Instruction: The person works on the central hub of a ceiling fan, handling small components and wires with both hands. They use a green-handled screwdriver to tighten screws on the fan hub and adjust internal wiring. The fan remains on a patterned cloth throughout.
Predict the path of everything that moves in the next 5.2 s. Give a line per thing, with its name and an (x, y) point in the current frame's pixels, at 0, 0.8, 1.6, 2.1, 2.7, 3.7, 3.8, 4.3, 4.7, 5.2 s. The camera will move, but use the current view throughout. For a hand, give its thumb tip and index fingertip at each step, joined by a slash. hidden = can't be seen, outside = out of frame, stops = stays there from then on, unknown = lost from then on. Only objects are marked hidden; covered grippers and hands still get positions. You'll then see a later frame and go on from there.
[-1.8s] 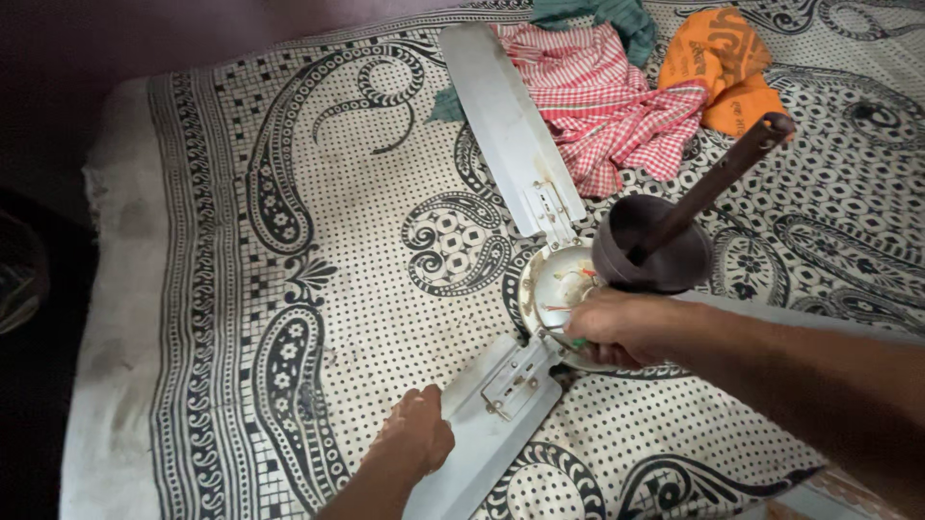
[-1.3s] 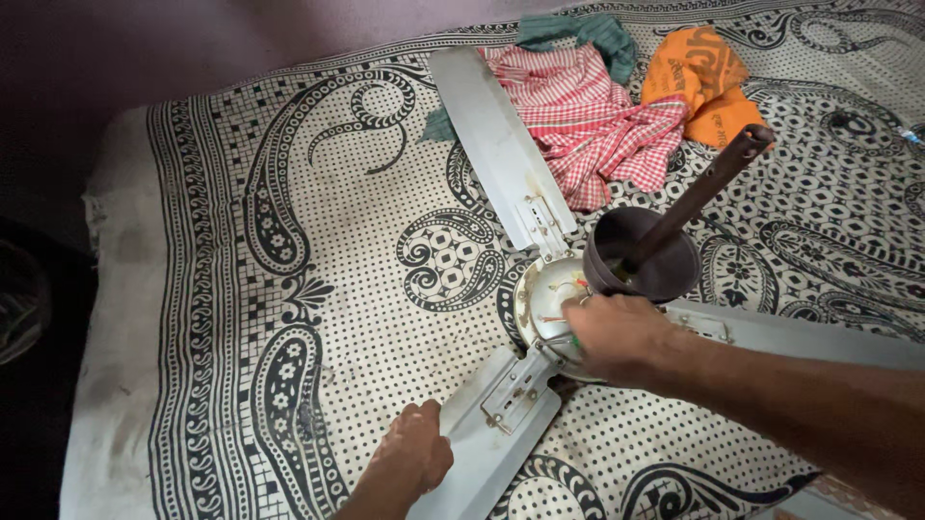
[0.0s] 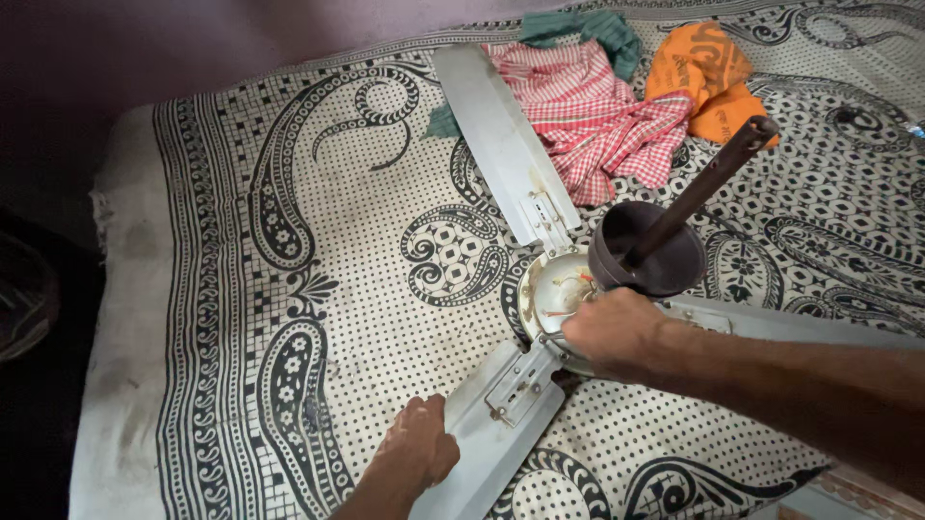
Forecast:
green-handled screwdriver: (561, 338) (569, 344) (557, 342) (554, 342) (567, 345) (561, 347) (562, 342) (571, 335) (564, 335) (591, 345)
right hand: (584, 346)/(597, 344) (581, 354)/(593, 363) (571, 342)/(606, 340) (586, 350)/(586, 342) (588, 349)/(605, 349) (578, 345)/(594, 347) (568, 339)/(589, 338) (581, 348)/(599, 333) (569, 330)/(583, 320) (597, 357)/(608, 333)

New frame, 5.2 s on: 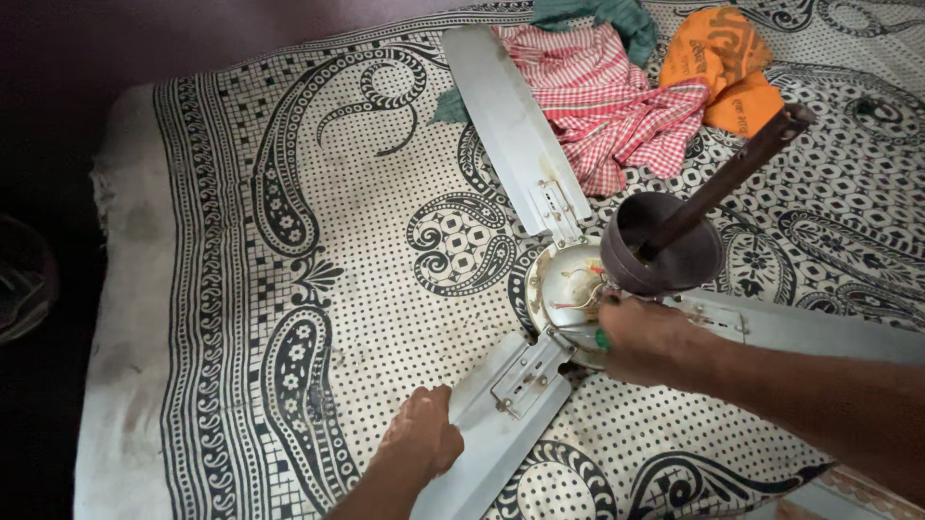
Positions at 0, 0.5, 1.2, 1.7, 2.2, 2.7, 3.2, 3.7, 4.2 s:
green-handled screwdriver: (598, 338) (567, 330) (589, 330) (570, 332) (575, 331) (583, 343) (569, 328) (560, 336) (572, 340)
left hand: (448, 431)/(442, 414) (437, 421)/(438, 407) (445, 420)/(442, 405) (440, 427)/(440, 410) (434, 418)/(442, 401) (435, 423)/(443, 410) (433, 428)/(440, 405) (431, 433)/(438, 410) (434, 426)/(443, 405)
right hand: (605, 350)/(616, 326) (601, 348)/(611, 346) (600, 344)/(614, 321) (603, 347)/(608, 342) (577, 318)/(577, 343) (572, 343)/(595, 348) (591, 335)/(597, 331) (569, 329)/(591, 331) (578, 342)/(598, 351)

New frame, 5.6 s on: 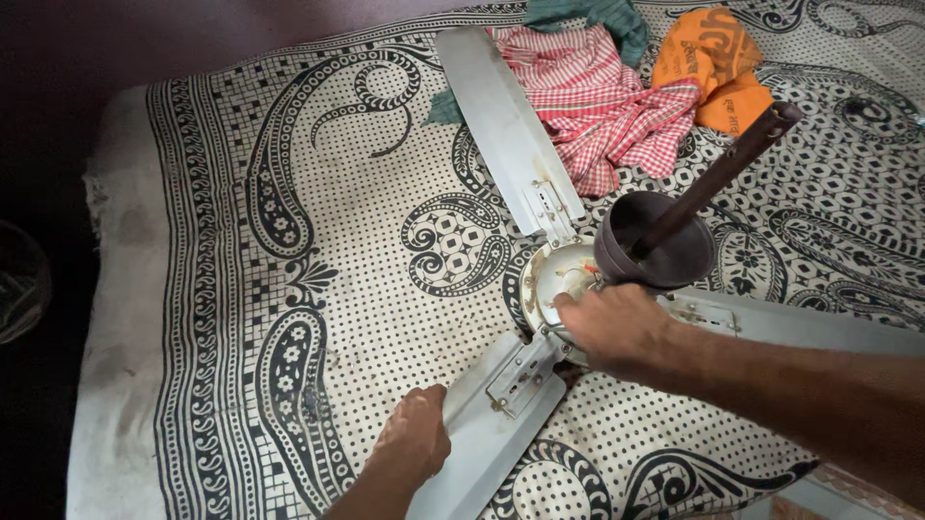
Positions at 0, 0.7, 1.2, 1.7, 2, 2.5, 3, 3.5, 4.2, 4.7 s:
green-handled screwdriver: (564, 331) (577, 338) (586, 330) (560, 330) (574, 343) (562, 330) (574, 339) (586, 324) (585, 329) (560, 333)
left hand: (429, 424)/(437, 409) (431, 420)/(437, 390) (431, 430)/(436, 400) (431, 430)/(436, 402) (419, 441)/(429, 411) (425, 435)/(436, 415) (427, 429)/(433, 409) (431, 421)/(437, 405) (429, 434)/(438, 410) (425, 432)/(437, 404)
right hand: (585, 328)/(575, 308) (563, 323)/(579, 344) (603, 339)/(607, 328) (582, 326)/(590, 315) (564, 335)/(577, 347) (584, 326)/(580, 310) (567, 325)/(575, 348) (593, 332)/(588, 317) (594, 338)/(593, 331) (586, 339)/(585, 332)

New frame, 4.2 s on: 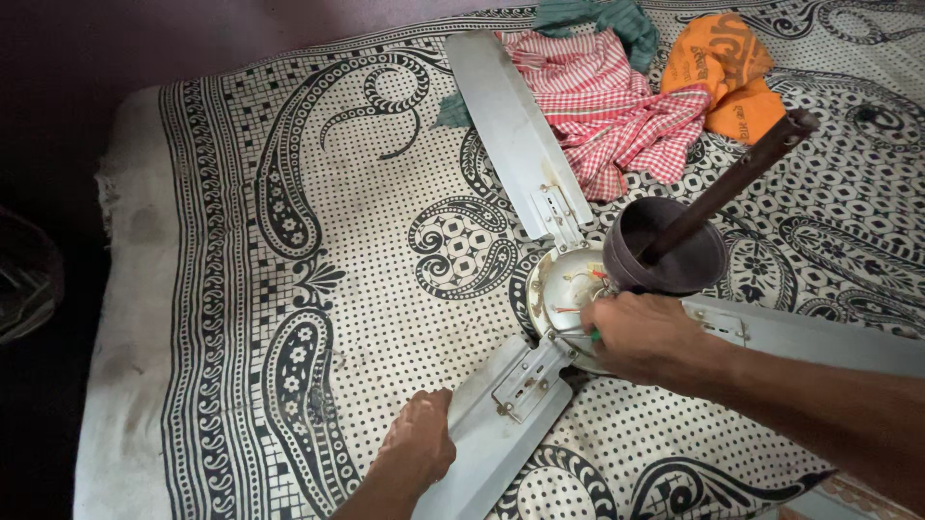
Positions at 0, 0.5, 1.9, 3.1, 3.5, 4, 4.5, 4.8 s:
green-handled screwdriver: (593, 335) (567, 338) (554, 337) (563, 336) (565, 341) (563, 335) (567, 329) (590, 329)
right hand: (602, 344)/(601, 337) (593, 345)/(593, 338) (581, 346)/(578, 339) (573, 359)/(601, 340) (584, 337)/(606, 351) (588, 346)/(608, 339) (589, 342)/(601, 347) (579, 341)/(594, 324)

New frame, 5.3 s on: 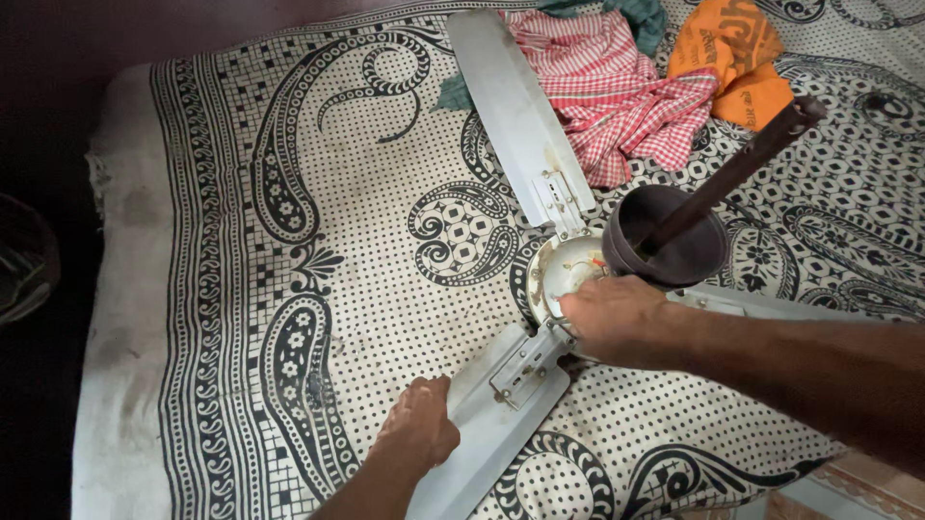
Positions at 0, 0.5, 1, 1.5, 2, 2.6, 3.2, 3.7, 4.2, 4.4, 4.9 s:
green-handled screwdriver: (567, 326) (557, 326) (574, 324) (572, 337) (601, 347) (604, 331) (601, 328) (567, 326) (569, 333) (575, 342) (584, 335)
left hand: (433, 424)/(441, 403) (436, 425)/(439, 398) (433, 428)/(441, 396) (428, 443)/(437, 409) (433, 430)/(440, 402) (437, 432)/(440, 394) (438, 424)/(441, 401) (435, 432)/(440, 402) stops
right hand: (579, 336)/(583, 318) (570, 325)/(583, 309) (592, 344)/(605, 344) (582, 333)/(595, 356) (609, 358)/(613, 328) (607, 335)/(620, 332) (588, 351)/(624, 338) (586, 331)/(600, 332) (584, 337)/(606, 344) (585, 340)/(586, 361) (583, 335)/(593, 316)

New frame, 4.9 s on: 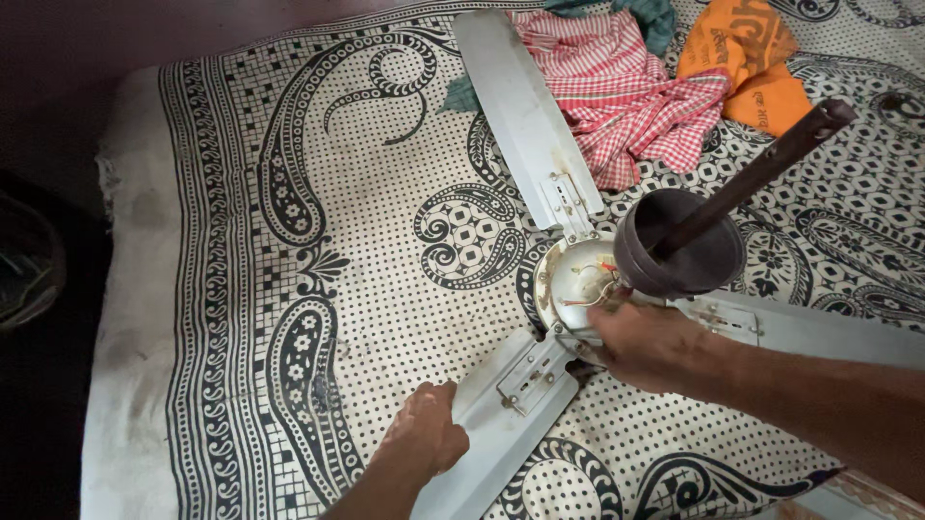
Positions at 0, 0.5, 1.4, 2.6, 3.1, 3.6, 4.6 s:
three-blade ceiling fan: (600, 282) (599, 281) (616, 283) (610, 281) (610, 281) (630, 292) (591, 297)
green-handled screwdriver: (593, 342) (600, 352) (755, 267) (733, 200) (720, 224) stops
left hand: (440, 443)/(447, 407) (437, 444)/(442, 408) (516, 345)/(493, 300) (516, 301)/(489, 283) (542, 286)/(506, 252) (573, 268)/(538, 228) (570, 222)/(548, 208)
right hand: (590, 340)/(601, 320) (592, 356)/(604, 354) (746, 280)/(739, 279) (670, 193)/(702, 199) (655, 211)/(622, 193) (683, 247)/(640, 185) (562, 217)/(562, 195)

